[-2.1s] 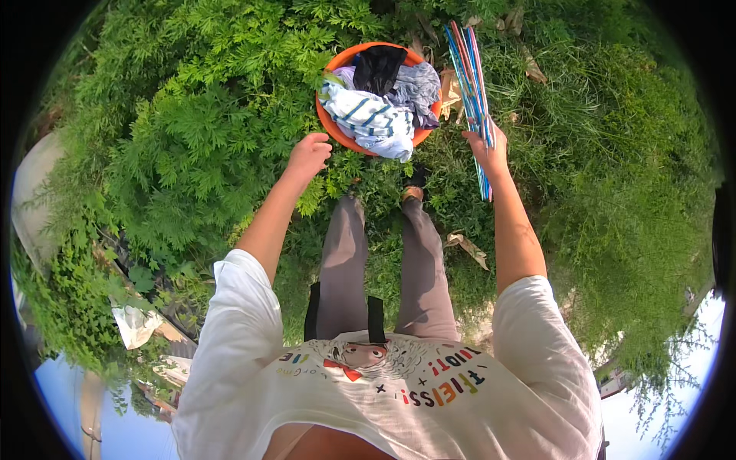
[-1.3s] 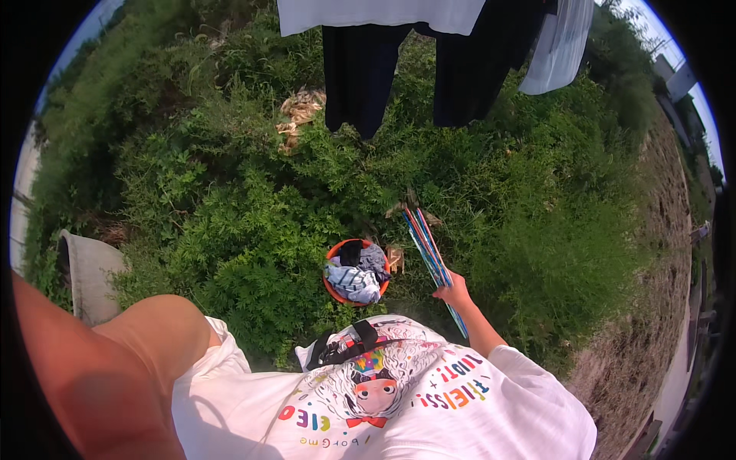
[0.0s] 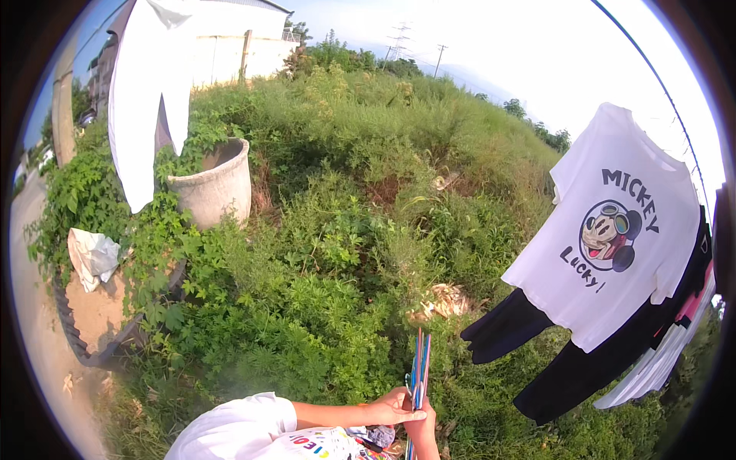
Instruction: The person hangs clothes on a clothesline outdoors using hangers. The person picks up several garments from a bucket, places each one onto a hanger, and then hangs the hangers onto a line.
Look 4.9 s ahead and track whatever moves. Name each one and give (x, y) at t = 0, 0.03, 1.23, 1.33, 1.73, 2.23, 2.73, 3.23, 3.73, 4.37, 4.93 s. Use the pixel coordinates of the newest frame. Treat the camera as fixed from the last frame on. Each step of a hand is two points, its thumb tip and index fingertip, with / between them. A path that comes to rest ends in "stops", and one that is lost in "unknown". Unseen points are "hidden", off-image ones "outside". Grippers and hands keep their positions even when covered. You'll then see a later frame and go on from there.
bunch of colorful wire hangers: (419, 385) (416, 383) (205, 414) (187, 418) (139, 390) (103, 365) (102, 287) (100, 254) (96, 242) (139, 215) (193, 278)
pink wire hanger: hidden hidden hidden hidden hidden hidden hidden hidden hidden (145, 213) (197, 280)
bunch of white, gray and patterned clothes on hangers: (149, 86) (149, 86) (149, 86) (149, 86) (149, 86) (190, 70) (175, 69) (114, 87) (105, 94) (86, 146) hidden
left hand: (428, 414)/(417, 409) (426, 412)/(415, 400) (206, 382)/(199, 383) (182, 376)/(174, 378) (125, 357)/(125, 358) (93, 337)/(93, 340) (97, 262)/(98, 264) (101, 237)/(100, 239) (100, 223)/(99, 224) (144, 194)/(151, 191) (201, 254)/(212, 249)
right hand: (405, 406)/(410, 396) (403, 404)/(409, 396) (259, 451)/(260, 428) (246, 428)/(244, 411) (101, 57)/(113, 47) outside outside (122, 30)/(127, 28) (106, 45)/(110, 41) (139, 214)/(148, 214) (186, 285)/(191, 289)

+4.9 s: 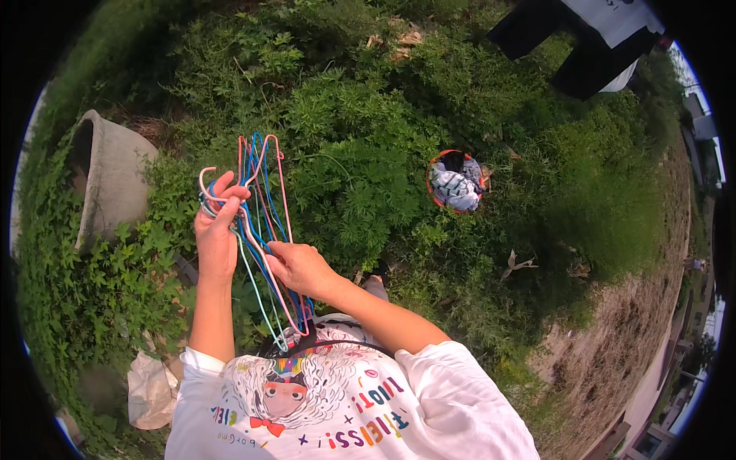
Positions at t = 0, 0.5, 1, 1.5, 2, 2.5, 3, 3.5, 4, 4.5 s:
bunch of colorful wire hangers: (262, 236) (381, 183) (398, 156) (446, 156) (450, 165) (416, 170) (443, 153) (457, 158) (470, 154) (464, 142)
pink wire hanger: (270, 230) (405, 168) (472, 140) (470, 149) (501, 191) (469, 186) (477, 169) (529, 128) (600, 84) (606, 29)
striped shirt with green collar: (455, 190) (455, 190) (455, 190) (455, 190) (455, 190) (448, 186) (466, 173) (517, 134) (591, 83) (575, 18)
left hand: (235, 199)/(230, 176) (379, 136)/(371, 113) (392, 121)/(389, 106) (438, 140)/(438, 137) (437, 148)/(440, 159) (407, 156)/(408, 163) (430, 138)/(436, 153) (451, 122)/(445, 131) (472, 109)/(468, 114) (468, 94)/(468, 101)
right hand: (268, 256)/(272, 251) (385, 172)/(379, 168) (487, 167)/(486, 156) (467, 161)/(463, 165) (489, 194)/(487, 199) (453, 194)/(461, 186) (477, 185)/(478, 178) (531, 147)/(531, 143) (619, 93)/(617, 90) unknown

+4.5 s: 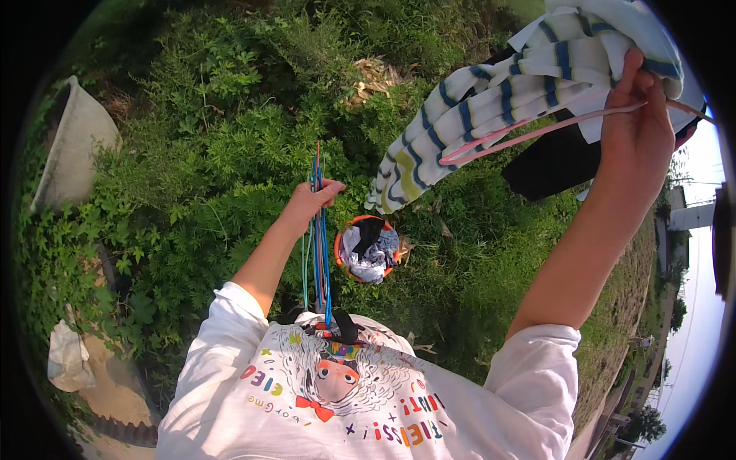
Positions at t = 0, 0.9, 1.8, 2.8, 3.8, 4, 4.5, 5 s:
bunch of colorful wire hangers: (317, 242) (199, 192) (190, 317) (252, 265) (221, 288) (267, 270) (208, 243) (185, 232)
pink wire hanger: (569, 121) (478, 213) (395, 225) (415, 259) (405, 208) (397, 199) (466, 213) (503, 195)
striped shirt with green collar: (506, 98) (328, 181) (262, 303) (351, 309) (373, 278) (362, 301) (346, 259) (307, 242)
left hand: (341, 185)/(344, 191) (224, 90)/(237, 92) (257, 201)/(250, 204) (258, 200)/(266, 188) (263, 210)/(247, 186) (329, 219)/(312, 197) (269, 161)/(254, 181) (299, 141)/(265, 146)
right hand: (658, 87)/(653, 69) (475, 186)/(473, 172) (422, 214)/(393, 207) (410, 181)/(434, 183) (408, 202)/(419, 195) (405, 208)/(421, 196) (451, 213)/(454, 208) (554, 228)/(557, 191)

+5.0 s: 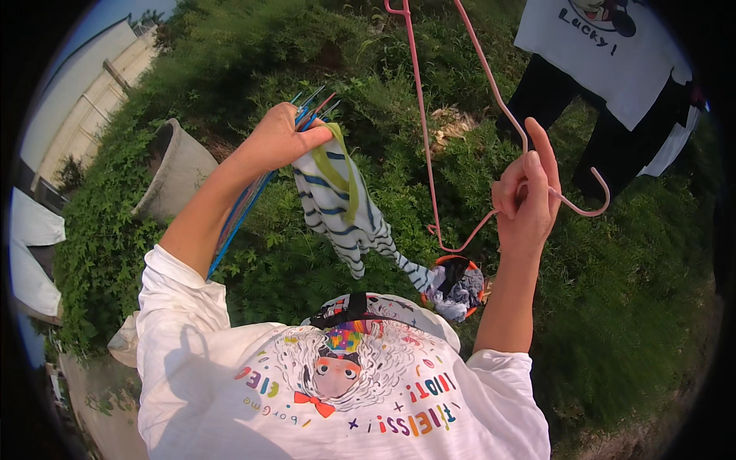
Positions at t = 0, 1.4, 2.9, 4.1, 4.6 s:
bunch of colorful wire hangers: (259, 184) (194, 167) (173, 205) (292, 183) (304, 129)
pink wire hanger: (469, 138) (354, 77) (326, 100) (480, 79) (446, 100)
striped shirt with green collar: (343, 207) (288, 156) (249, 165) (382, 182) (373, 191)
left hand: (327, 134)/(311, 141) (248, 59)/(242, 72) (192, 86)/(196, 91) (350, 127)/(347, 132) (336, 137)/(328, 133)
right hand: (534, 156)/(525, 124) (471, 78)/(436, 61) (426, 109)/(391, 90) (508, 48)/(497, 56) (427, 42)/(432, 36)

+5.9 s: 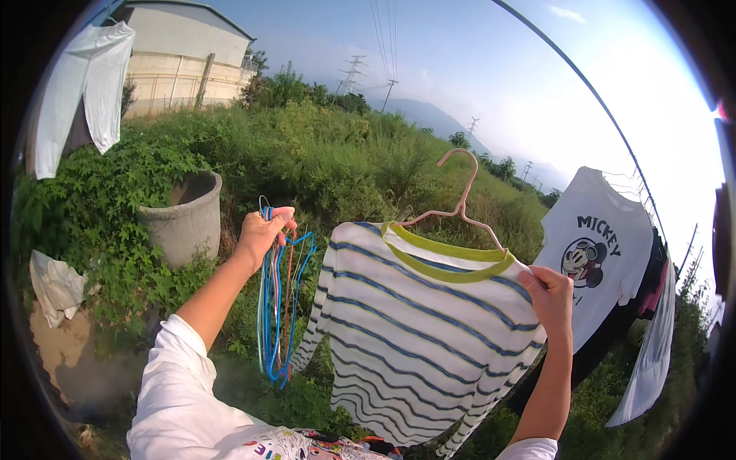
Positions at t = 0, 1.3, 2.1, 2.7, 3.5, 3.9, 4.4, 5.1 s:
bunch of colorful wire hangers: (279, 297) (165, 409) (253, 362) (338, 397) (339, 433) (345, 435) (324, 440) (313, 428)
pink wire hanger: (443, 242) outside hidden hidden hidden hidden hidden hidden
blue wire hanger: hidden hidden hidden (340, 400) (368, 445) (362, 441) outside outside
striped shirt with green collar: (414, 333) (199, 111) (141, 217) stops
left hand: (287, 212)/(289, 216) (157, 359)/(156, 375) (252, 328)/(260, 323) (339, 390)/(344, 381) (347, 440)/(347, 441) (353, 443)/(347, 446) (327, 421)/(325, 430) (318, 421)/(315, 430)
right hand: (522, 274)/(524, 268) outside (267, 293)/(263, 293) (334, 396)/(338, 391) (351, 446)/(355, 445) (355, 452)/(358, 454) outside outside

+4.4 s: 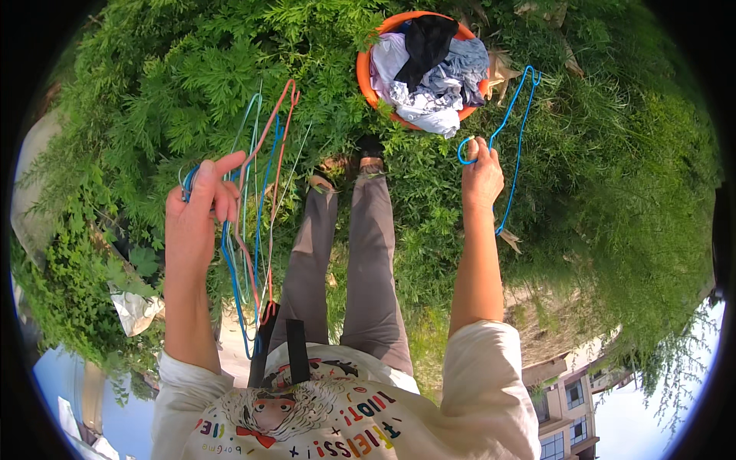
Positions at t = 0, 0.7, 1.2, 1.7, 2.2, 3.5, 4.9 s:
bunch of colorful wire hangers: (255, 219) (203, 236) (166, 354) (118, 428) hidden hidden hidden
blue wire hanger: (508, 144) (476, 142) hidden hidden hidden hidden hidden
black and white printed shirt: (428, 90) (427, 112) hidden hidden hidden hidden hidden
left hand: (210, 163)/(240, 169) (189, 216)/(218, 209) (134, 326)/(136, 272) unknown
right hand: (470, 143)/(479, 140) (451, 169)/(454, 153) outside unknown

